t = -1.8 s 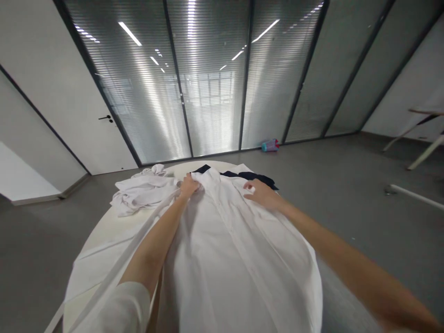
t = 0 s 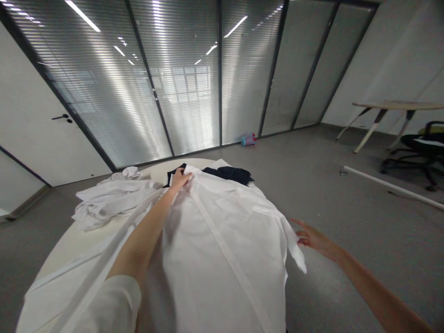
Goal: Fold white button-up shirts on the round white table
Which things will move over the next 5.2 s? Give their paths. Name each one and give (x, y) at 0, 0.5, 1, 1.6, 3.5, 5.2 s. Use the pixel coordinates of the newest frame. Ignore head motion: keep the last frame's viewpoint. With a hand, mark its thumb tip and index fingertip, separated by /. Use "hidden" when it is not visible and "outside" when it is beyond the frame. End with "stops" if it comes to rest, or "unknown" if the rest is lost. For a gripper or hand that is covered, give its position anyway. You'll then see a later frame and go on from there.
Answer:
white button-up shirt: (215, 250) (211, 239) (219, 229) (207, 252) (214, 276) outside
left hand: (190, 175)/(187, 173) (179, 162)/(179, 160) (194, 175)/(187, 164) (117, 252)/(114, 244) outside unknown

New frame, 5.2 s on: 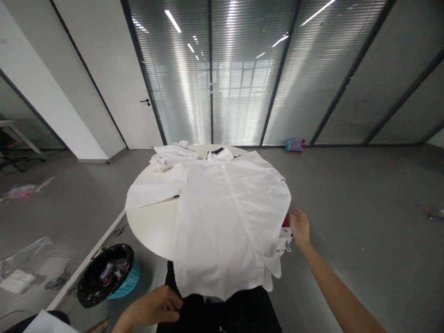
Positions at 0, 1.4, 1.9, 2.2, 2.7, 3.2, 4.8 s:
white button-up shirt: (173, 152) (182, 109) (215, 189) (214, 188) (215, 192) (215, 193) (208, 200)
right hand: (287, 213)/(288, 208) (251, 202)/(249, 197) (246, 191)/(243, 186) (241, 182)/(241, 182) (252, 185)/(249, 182) (230, 181)/(228, 184) (237, 172)/(231, 169)

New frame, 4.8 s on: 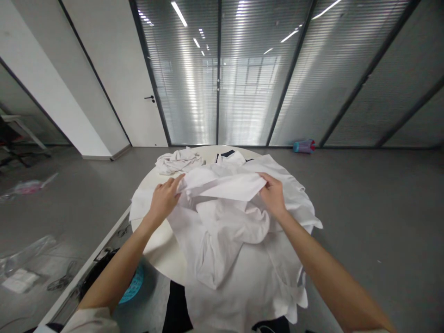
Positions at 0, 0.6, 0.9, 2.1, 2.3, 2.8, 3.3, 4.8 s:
white button-up shirt: (222, 213) (229, 201) (227, 201) (233, 238) (220, 218) (224, 206) (217, 208) (216, 169)
left hand: (181, 193)/(183, 176) (158, 200)/(153, 186) (189, 196)/(191, 193) (238, 295)/(225, 259) (190, 249)/(190, 234) (175, 187)/(178, 179) (173, 210)/(169, 185) (174, 156)/(152, 140)

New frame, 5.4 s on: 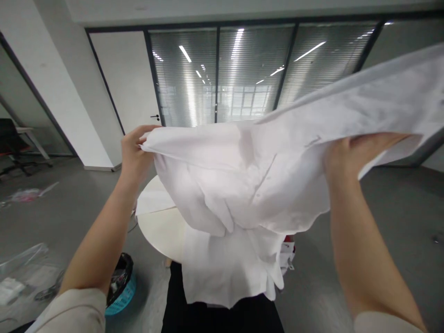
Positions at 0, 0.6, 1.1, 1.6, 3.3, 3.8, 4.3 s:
white button-up shirt: (246, 180) (256, 234) (227, 229) (229, 222) (242, 225) (246, 221) (245, 216)
left hand: (158, 142)/(161, 130) (147, 158)/(153, 152) (185, 188)/(186, 178) (216, 177)/(216, 176) (255, 173)/(253, 175) (249, 167)/(249, 169) (245, 168)/(247, 166)

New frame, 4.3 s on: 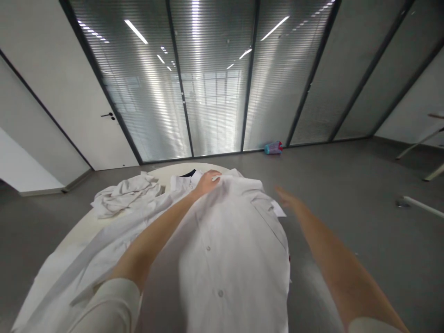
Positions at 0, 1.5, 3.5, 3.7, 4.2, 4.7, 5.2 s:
white button-up shirt: (225, 254) (205, 270) (208, 329) (216, 317) (201, 303) (208, 278) (205, 261)
left hand: (218, 180)/(221, 175) outside outside outside (154, 251)/(159, 235) (174, 197)/(171, 189) (146, 188)/(137, 176)
right hand: (274, 184)/(273, 185) (128, 253)/(129, 241) outside/(365, 319) unknown

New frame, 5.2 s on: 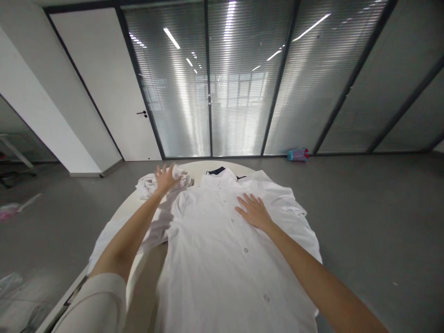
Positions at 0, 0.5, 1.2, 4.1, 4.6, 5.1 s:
off-white button-up shirt: (163, 183) (165, 175) (227, 211) (218, 228) (221, 218) (208, 232)
left hand: (182, 179)/(175, 167) (157, 166)/(148, 167) (222, 225)/(226, 216) (192, 196)/(194, 191) (181, 185)/(176, 183) (135, 225)/(133, 216)
right hand: (236, 208)/(238, 198) (236, 208)/(238, 199) (250, 206)/(246, 203) unknown

